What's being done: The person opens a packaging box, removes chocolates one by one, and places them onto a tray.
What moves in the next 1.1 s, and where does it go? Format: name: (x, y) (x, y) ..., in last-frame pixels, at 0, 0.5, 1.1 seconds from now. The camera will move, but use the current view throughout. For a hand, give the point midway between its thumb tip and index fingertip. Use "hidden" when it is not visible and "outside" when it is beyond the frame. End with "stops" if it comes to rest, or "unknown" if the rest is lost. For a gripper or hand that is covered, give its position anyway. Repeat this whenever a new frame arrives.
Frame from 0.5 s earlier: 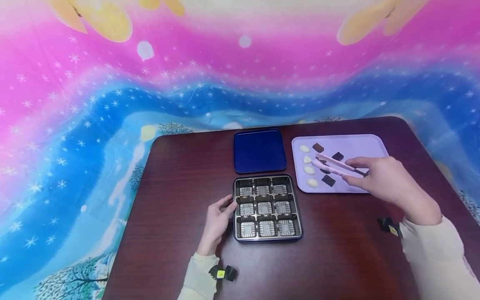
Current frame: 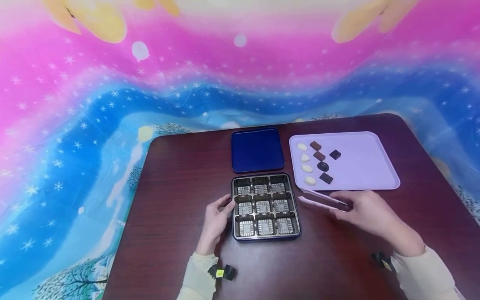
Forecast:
pink plastic tongs: (325, 200) (330, 215) (334, 212)
right hand: (335, 205) (339, 221) (344, 220)

